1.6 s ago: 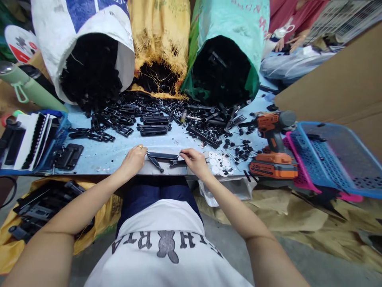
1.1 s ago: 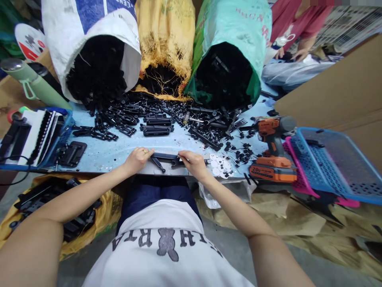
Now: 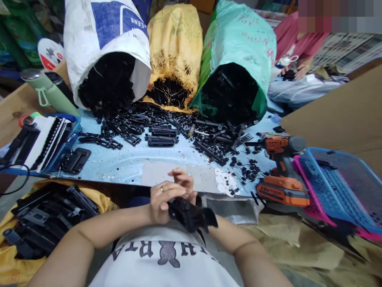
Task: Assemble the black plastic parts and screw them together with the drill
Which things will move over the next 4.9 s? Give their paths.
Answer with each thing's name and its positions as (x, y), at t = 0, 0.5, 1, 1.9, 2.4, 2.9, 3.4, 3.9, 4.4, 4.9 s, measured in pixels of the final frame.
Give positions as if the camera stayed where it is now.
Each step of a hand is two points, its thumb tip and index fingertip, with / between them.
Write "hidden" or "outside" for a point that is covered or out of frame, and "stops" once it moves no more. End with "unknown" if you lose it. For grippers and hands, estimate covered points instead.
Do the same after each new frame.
black plastic hinged assembly: (190, 214) (158, 151) stops
black plastic hinged assembly: hidden hidden hidden (180, 171) (176, 172) (173, 164) (170, 169) (163, 168) (166, 172) (166, 175)
long black plastic strip: hidden hidden hidden hidden hidden hidden hidden (209, 150) (189, 181) (190, 181)
left hand: (166, 212)/(186, 203) (169, 156)/(166, 144) (157, 117)/(155, 116) (157, 164)/(158, 163) (159, 169)/(158, 165) (166, 168)/(169, 158) (160, 165)/(164, 154) (165, 169)/(170, 163) (179, 182)/(176, 168) (177, 185)/(174, 174)
right hand: (192, 196)/(171, 186) (163, 113)/(163, 111) (157, 98)/(158, 97) (183, 173)/(179, 164) (182, 178)/(179, 167) (174, 173)/(171, 159) (174, 166)/(173, 153) (208, 146)/(210, 145) (186, 184)/(189, 180) (187, 183)/(188, 180)

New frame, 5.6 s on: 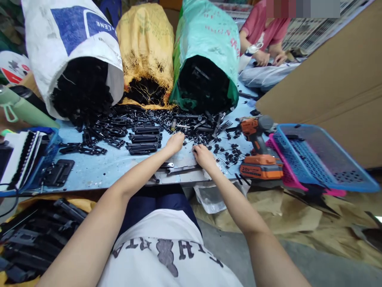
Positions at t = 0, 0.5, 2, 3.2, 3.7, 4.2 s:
black plastic hinged assembly: (167, 166) (159, 167) (151, 172) (154, 180) (153, 180) (165, 203)
left hand: (181, 140)/(183, 141) (145, 162)/(144, 160) (153, 174)/(150, 177) (147, 171)/(140, 177) (146, 171)/(140, 176) (143, 220)/(159, 194)
right hand: (195, 152)/(193, 149) (175, 164)/(172, 163) (148, 172)/(143, 165) (153, 189)/(159, 173) (154, 191)/(159, 173) (152, 185)/(142, 183)

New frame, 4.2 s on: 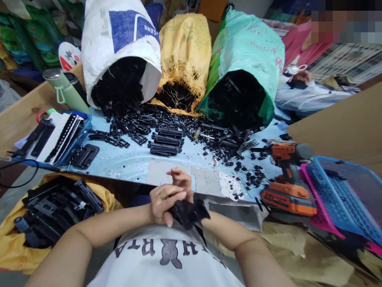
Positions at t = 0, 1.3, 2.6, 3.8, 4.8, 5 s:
black plastic hinged assembly: (189, 212) (167, 158) stops
black plastic hinged assembly: hidden (190, 125) (190, 176) (179, 163) (168, 168) (167, 172)
long black plastic strip: hidden hidden hidden hidden (197, 160) (193, 176)
left hand: (171, 225)/(183, 201) (131, 108)/(126, 105) (182, 172)/(186, 163) (173, 167)/(174, 156) (173, 171)/(177, 165) (172, 175)/(176, 169)
right hand: (177, 190)/(164, 185) (200, 131)/(200, 130) (192, 170)/(188, 159) (182, 168)/(179, 153) (198, 167)/(203, 165) (196, 178)/(196, 174)

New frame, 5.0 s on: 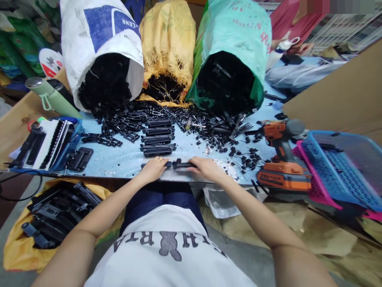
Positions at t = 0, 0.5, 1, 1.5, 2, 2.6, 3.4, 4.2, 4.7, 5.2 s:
black plastic hinged assembly: (160, 165) (161, 167) (161, 168) (162, 168) (161, 170) (162, 169) (170, 166) (171, 167) (179, 171) (188, 207)
long black plastic strip: (184, 165) (178, 169) (177, 172) (176, 172) (176, 170) (177, 169) (192, 173) (192, 173) (204, 172) hidden
left hand: (165, 167)/(169, 161) (172, 176)/(167, 161) (172, 179)/(168, 162) (172, 178)/(167, 162) (171, 176)/(167, 164) (176, 176)/(172, 161) (161, 154)/(163, 154) (157, 165)/(159, 161) (181, 181)/(179, 165) (175, 189)/(171, 185)
right hand: (188, 167)/(188, 163) (178, 173)/(181, 170) (177, 176)/(182, 173) (177, 175)/(181, 172) (175, 173)/(180, 170) (181, 172)/(184, 168) (219, 149)/(218, 147) (185, 165)/(184, 167) (185, 174)/(180, 167) (201, 201)/(201, 197)

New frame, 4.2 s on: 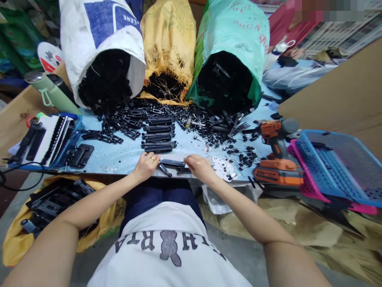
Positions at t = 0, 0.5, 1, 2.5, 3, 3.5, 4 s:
orange cordless drill: (279, 151) (279, 151) (279, 151) (248, 130) (163, 98) (159, 104) (158, 112)
black plastic hinged assembly: (171, 164) (179, 168) (189, 202) (148, 164) stops
long black plastic strip: (186, 171) (204, 169) hidden hidden hidden hidden hidden
left hand: (158, 162)/(160, 158) (181, 177)/(180, 162) (176, 184)/(173, 181) (178, 141)/(169, 129) stops
right hand: (186, 162)/(184, 164) (185, 171)/(181, 164) (203, 194)/(202, 191) (219, 124)/(218, 120) (157, 111)/(159, 108) (156, 118)/(156, 116) (155, 124)/(153, 125)

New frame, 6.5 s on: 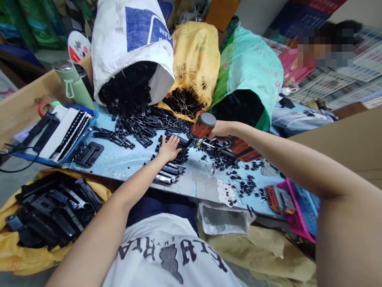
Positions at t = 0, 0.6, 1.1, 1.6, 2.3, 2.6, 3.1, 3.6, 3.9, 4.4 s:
orange cordless drill: (221, 138) (218, 145) (221, 162) (219, 179) (297, 200) (295, 193) (293, 207) (293, 207) (293, 207) hidden
bunch of black plastic assemblies: (171, 160) (171, 160) (171, 160) (171, 160) (171, 160) (171, 160) (168, 158) (165, 168) (159, 194) (72, 215)
left hand: (181, 148)/(181, 140) (179, 153)/(179, 144) (177, 187)/(176, 163) (174, 185)/(174, 165) (175, 186)/(176, 164) (177, 187)/(177, 166) (151, 176)/(150, 171) (154, 193)/(154, 193) (144, 203)/(141, 194) (36, 231)/(6, 242)

